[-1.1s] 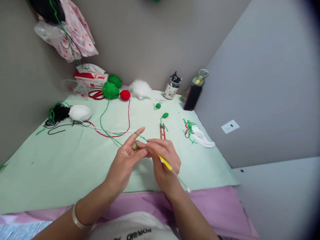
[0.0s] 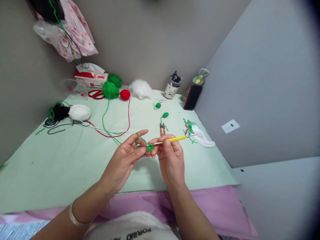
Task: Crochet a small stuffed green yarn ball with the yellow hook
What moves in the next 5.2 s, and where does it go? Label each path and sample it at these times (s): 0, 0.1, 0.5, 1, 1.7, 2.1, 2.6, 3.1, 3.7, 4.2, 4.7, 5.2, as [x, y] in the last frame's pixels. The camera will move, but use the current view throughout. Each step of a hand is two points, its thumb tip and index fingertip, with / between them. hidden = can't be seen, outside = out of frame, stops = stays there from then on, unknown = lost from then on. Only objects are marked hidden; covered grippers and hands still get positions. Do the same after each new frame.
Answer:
yellow crochet hook: [174, 139] [174, 139] [177, 145] [171, 162] [177, 148] [151, 173] [174, 150] [172, 148] [182, 153] [166, 164] [177, 141] [185, 148]
right hand: [165, 139]/[161, 141] [166, 138]/[161, 141] [163, 142]/[157, 143] [155, 150]/[149, 146] [161, 145]/[154, 144] [147, 156]/[137, 150] [154, 146]/[147, 143] [157, 143]/[151, 143] [162, 147]/[155, 144] [155, 150]/[148, 145] [166, 141]/[158, 143] [167, 145]/[159, 145]

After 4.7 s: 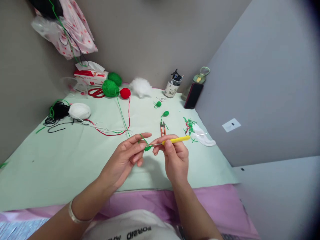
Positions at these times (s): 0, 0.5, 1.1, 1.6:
yellow crochet hook: [178, 140] [186, 148] [177, 146] [183, 147]

